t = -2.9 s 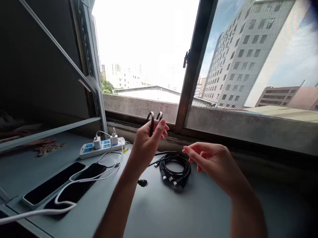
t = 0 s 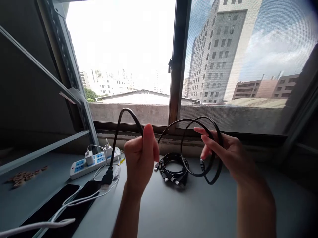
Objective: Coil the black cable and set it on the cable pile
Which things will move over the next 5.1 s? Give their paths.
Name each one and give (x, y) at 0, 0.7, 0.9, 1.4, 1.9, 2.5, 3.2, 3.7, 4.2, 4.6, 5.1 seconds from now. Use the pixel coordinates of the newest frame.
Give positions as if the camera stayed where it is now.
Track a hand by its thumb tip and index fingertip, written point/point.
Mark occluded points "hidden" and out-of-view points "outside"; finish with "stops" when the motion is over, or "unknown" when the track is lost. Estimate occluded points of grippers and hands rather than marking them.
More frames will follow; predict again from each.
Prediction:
black HDMI cable: (181, 139) (188, 137) (203, 138) (195, 144) (181, 151) (185, 150) (192, 132) (195, 125) (175, 131) (181, 144) (187, 143)
left hand: (152, 128)/(157, 164) (203, 157)/(199, 153) (189, 143)/(179, 124) (182, 136)/(176, 115) (166, 130)/(164, 151) (167, 132)/(165, 147) (178, 140)/(185, 155) (173, 129)/(183, 141) (155, 126)/(154, 136) (164, 132)/(166, 142) (173, 130)/(171, 144)
right hand: (201, 135)/(195, 129) (198, 133)/(194, 127) (199, 134)/(200, 128) (191, 145)/(194, 146) (183, 147)/(185, 145) (195, 141)/(207, 164) (214, 147)/(223, 178) (212, 132)/(220, 157) (186, 133)/(189, 143) (184, 139)/(193, 124) (201, 131)/(205, 122)

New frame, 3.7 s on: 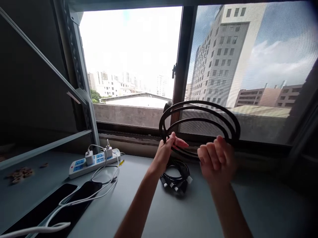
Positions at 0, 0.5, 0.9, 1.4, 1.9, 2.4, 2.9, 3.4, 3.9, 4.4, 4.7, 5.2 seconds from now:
black HDMI cable: (198, 129) (177, 134) (183, 148) (189, 147) (191, 150) (193, 150) (194, 153) stops
left hand: (175, 132)/(184, 145) (157, 128)/(156, 139) (166, 135)/(167, 145) (175, 133)/(173, 147) (178, 131)/(161, 148) (172, 129)/(163, 150) (178, 143)/(187, 145) (177, 131)/(179, 145) (179, 132)/(181, 131) (190, 145)/(188, 137) (188, 141)/(189, 135) (184, 138)/(186, 131)
right hand: (215, 136)/(222, 163) (188, 137)/(191, 148) (186, 143)/(195, 128) (204, 136)/(207, 126) (198, 137)/(197, 131) (208, 134)/(207, 127) (208, 134)/(204, 128) (208, 138)/(204, 126) (204, 144)/(197, 129) (206, 137)/(197, 134) (204, 136)/(195, 134) (203, 134)/(194, 134)

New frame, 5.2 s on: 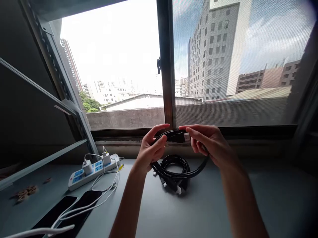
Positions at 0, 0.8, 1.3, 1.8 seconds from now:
black HDMI cable: (179, 152) (176, 148) (179, 156) (174, 165)
left hand: (167, 136)/(170, 128) (168, 143)/(166, 145) (167, 153)/(165, 154) unknown
right hand: (186, 128)/(179, 129) (179, 127)/(178, 123) (176, 137)/(174, 131) (181, 156)/(180, 152)

